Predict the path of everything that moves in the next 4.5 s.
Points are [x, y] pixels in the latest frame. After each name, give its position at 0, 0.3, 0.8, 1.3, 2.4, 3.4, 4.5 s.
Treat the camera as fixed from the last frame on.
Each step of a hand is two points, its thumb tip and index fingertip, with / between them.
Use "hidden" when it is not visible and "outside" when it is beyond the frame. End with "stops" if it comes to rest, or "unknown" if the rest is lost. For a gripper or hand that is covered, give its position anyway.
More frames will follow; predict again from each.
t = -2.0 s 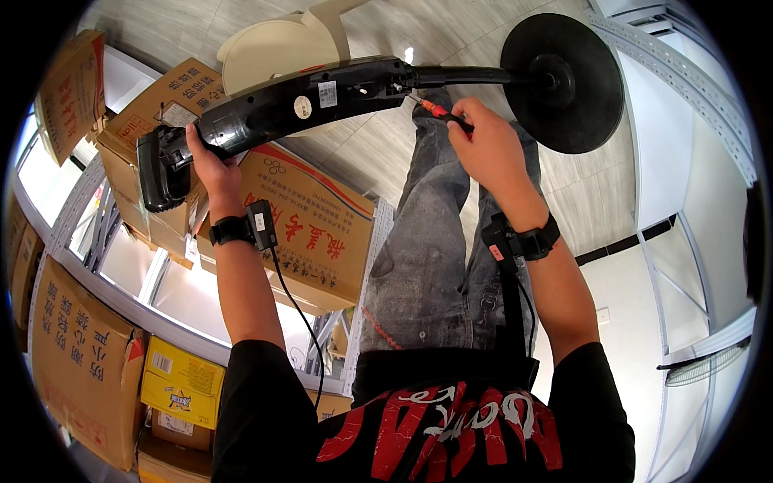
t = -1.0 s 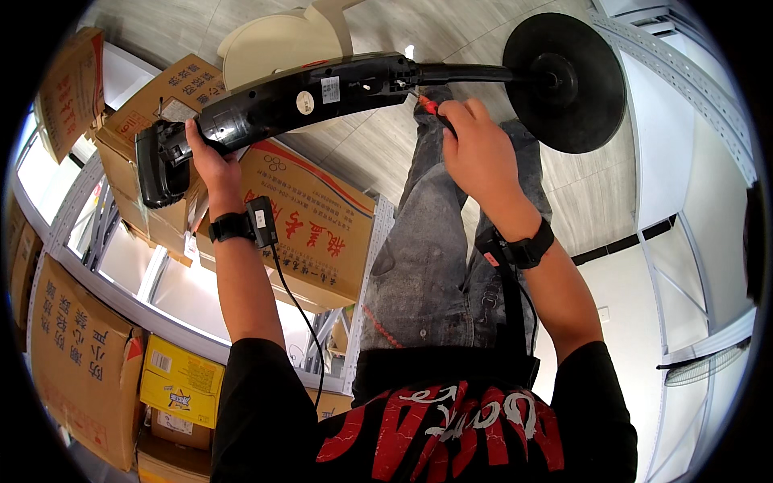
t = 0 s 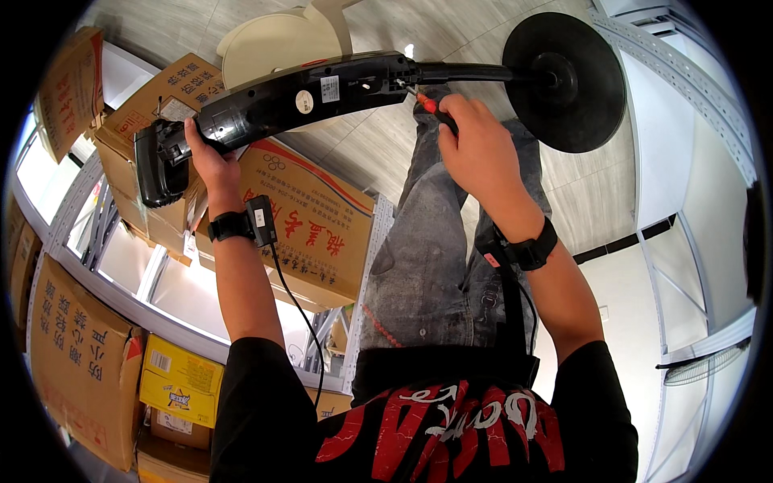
red and black screwdriver: [432, 107] [433, 107] [433, 104] [434, 102] [438, 103] [439, 104] [411, 72]
right hand: [447, 128]/[449, 112] [447, 123]/[451, 111] [444, 117]/[444, 104] [445, 122]/[442, 104] [453, 120]/[461, 111] [457, 125]/[467, 113] [406, 87]/[415, 108]

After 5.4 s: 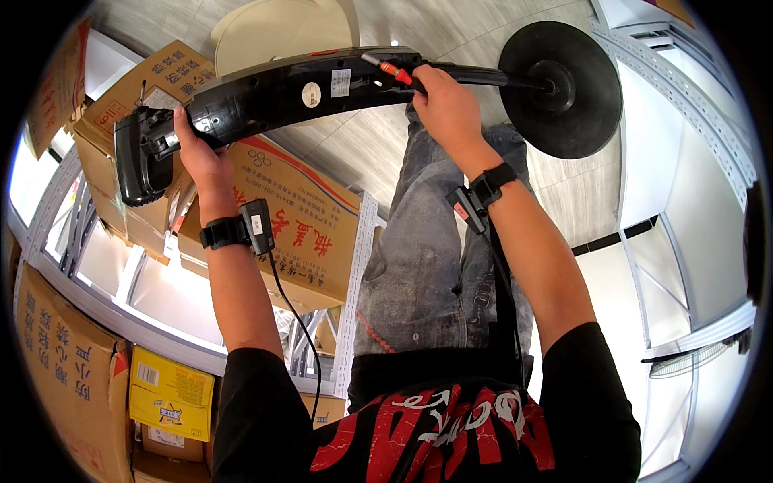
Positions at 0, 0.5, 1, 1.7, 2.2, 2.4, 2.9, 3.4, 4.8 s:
black pedestal fan body: [358, 81] [359, 82] [372, 86] [387, 167] [509, 238] [518, 255] [527, 266] [541, 265] [605, 277]
red and black screwdriver: [397, 74] [420, 61] [486, 84] [710, 392] hidden hidden hidden hidden [600, 466]
left hand: [177, 111]/[194, 99] [177, 111]/[196, 99] [179, 122]/[199, 108] [198, 206]/[192, 160] [423, 304]/[340, 233] [455, 325]/[374, 253] [483, 335]/[409, 271] [535, 316]/[489, 255] [602, 295]/[635, 291]
right hand: [415, 92]/[420, 78] [417, 83]/[427, 86] [486, 109]/[494, 99] [696, 397]/[701, 391] unknown

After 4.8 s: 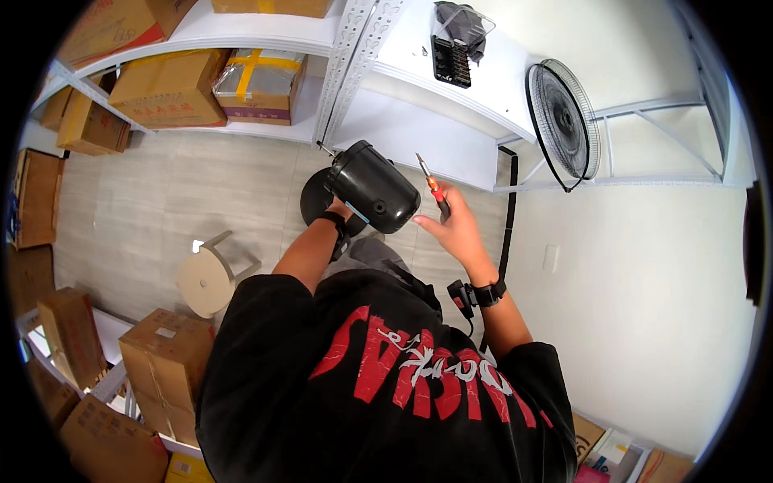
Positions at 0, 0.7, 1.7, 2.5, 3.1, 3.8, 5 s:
red and black screwdriver: [434, 187] [422, 177] [477, 189] [374, 275] [360, 271] [365, 297] hidden
black fan control panel cover: hidden [314, 207] [292, 213] [305, 218] [302, 225] [319, 250] [340, 225]
left hand: [373, 198]/[370, 177] [325, 219]/[306, 192] [293, 227]/[277, 197] [274, 206]/[281, 180] [270, 194]/[285, 177] [219, 274]/[219, 270] [340, 191]/[346, 195]
right hand: [416, 218]/[433, 191] [403, 214]/[425, 191] [466, 194]/[461, 199] [363, 275]/[363, 280] [339, 269]/[347, 275] [348, 293]/[355, 299] [369, 280]/[378, 284]

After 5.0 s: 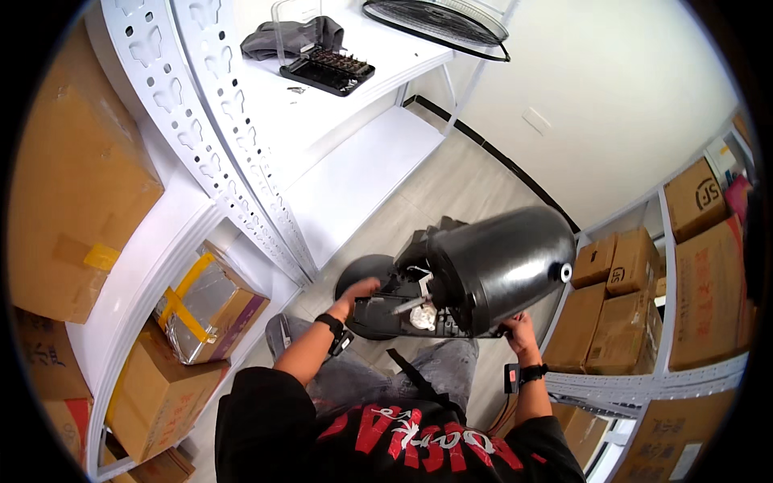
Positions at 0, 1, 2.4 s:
black pedestal fan body: [453, 266] [442, 233] [467, 223]
red and black screwdriver: hidden [542, 335] [483, 315]
black fan control panel cover: [423, 319] [446, 323] [404, 319]
left hand: [382, 297]/[388, 292] [426, 256]/[424, 250] [347, 286]/[347, 275]
right hand: [499, 320]/[509, 313] [520, 344]/[532, 346] [467, 333]/[471, 331]

